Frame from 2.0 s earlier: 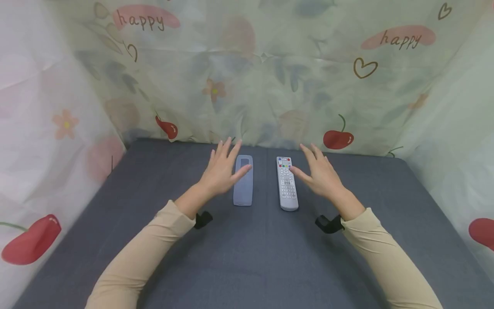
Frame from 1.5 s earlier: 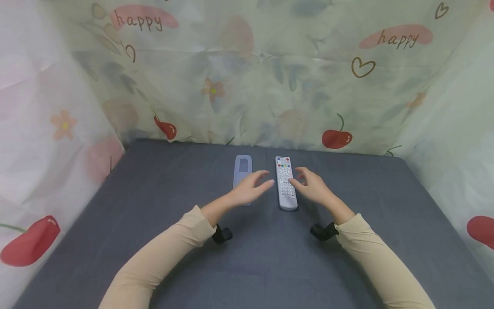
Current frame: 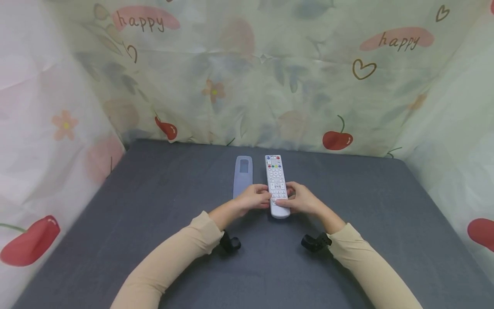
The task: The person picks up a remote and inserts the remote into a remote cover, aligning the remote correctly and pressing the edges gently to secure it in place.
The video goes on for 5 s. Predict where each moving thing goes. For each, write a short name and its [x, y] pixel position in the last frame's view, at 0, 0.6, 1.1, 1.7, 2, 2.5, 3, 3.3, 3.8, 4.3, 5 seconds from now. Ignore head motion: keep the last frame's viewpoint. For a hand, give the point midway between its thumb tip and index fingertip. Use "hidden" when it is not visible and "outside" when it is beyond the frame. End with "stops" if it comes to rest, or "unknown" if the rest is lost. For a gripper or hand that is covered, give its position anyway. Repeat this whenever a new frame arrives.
white remote control: [276, 185] [266, 176] [266, 180] [267, 175] [268, 175] [264, 186] [264, 185] [262, 183] [264, 184] [265, 186] [272, 182]
left hand: [269, 190] [259, 178] [258, 181] [258, 178] [256, 178] [257, 175] [256, 174] [255, 173] [257, 175] [258, 176] [246, 168]
right hand: [279, 192] [270, 182] [268, 181] [268, 178] [270, 177] [270, 180] [271, 174] [272, 172] [268, 178] [268, 179] [274, 178]

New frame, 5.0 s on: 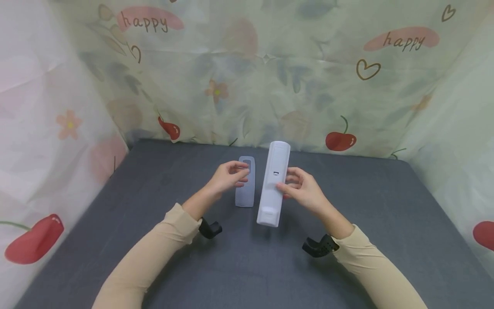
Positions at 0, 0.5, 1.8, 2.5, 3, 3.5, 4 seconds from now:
white remote control: [274, 183] [274, 185] [273, 187] [281, 174] [293, 157] [303, 152] [306, 153]
translucent silicone remote cover: [246, 184] [246, 184] [247, 181] [254, 182] [261, 191] [263, 193] [265, 192]
left hand: [249, 169] [237, 172] [242, 175] [250, 172] [257, 177] stops
right hand: [277, 178] [277, 179] [276, 181] [285, 170] [296, 155] [305, 152] [308, 153]

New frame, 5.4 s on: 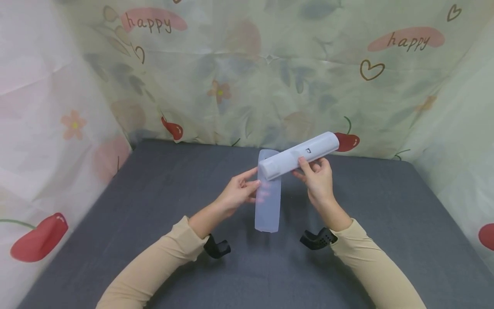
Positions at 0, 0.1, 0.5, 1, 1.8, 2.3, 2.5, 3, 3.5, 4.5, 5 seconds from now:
white remote control: [299, 155] [299, 155] [295, 156] [292, 155] [298, 155] [295, 156] [292, 156] [287, 158] [284, 159] [277, 165] [275, 167]
translucent silicone remote cover: [269, 191] [267, 191] [265, 194] [264, 196] [265, 196] [267, 194] [265, 195] [263, 199] [262, 202] [261, 208] [261, 208]
right hand: [303, 156] [302, 155] [298, 155] [295, 155] [300, 156] [296, 156] [294, 156] [290, 156] [286, 155] [278, 161] [277, 164]

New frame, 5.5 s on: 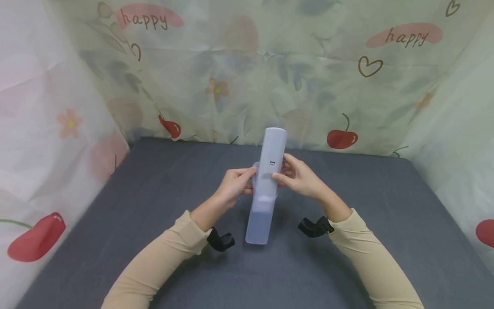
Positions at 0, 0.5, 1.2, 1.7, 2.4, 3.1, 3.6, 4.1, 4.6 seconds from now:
white remote control: [270, 169] [267, 168] [261, 163] [264, 162] [264, 164] [271, 167] stops
translucent silicone remote cover: [262, 206] [261, 204] [261, 199] [266, 198] [264, 198] [266, 201] [271, 199] stops
right hand: [272, 165] [272, 165] [271, 181] [274, 173] [273, 173] [276, 156] stops

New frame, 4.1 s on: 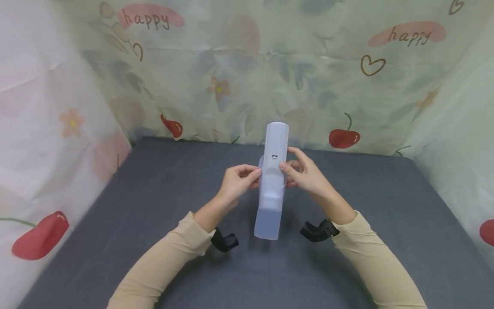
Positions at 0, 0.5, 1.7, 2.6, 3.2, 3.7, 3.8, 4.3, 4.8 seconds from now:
white remote control: [274, 165] [275, 165] [266, 167] [267, 169] [265, 172] [267, 175] [269, 173] [274, 170] [274, 172]
left hand: [260, 171] [263, 168] [262, 157] [263, 160] [262, 162] [263, 165] [262, 165] [260, 175] [261, 173]
right hand: [279, 157] [280, 157] [277, 174] [278, 169] [273, 164] [272, 163] [273, 162] [280, 158] [279, 158]

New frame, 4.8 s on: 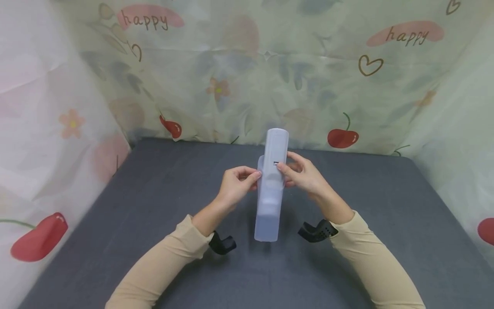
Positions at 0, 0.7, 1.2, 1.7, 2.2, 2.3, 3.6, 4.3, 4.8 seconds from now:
white remote control: [273, 172] [271, 176] [271, 178] [267, 176] [262, 174] [262, 174] [265, 178] [265, 176] [268, 180]
right hand: [278, 158] [276, 163] [274, 164] [271, 163] [275, 176] [274, 180] [276, 172] [273, 165] [272, 160]

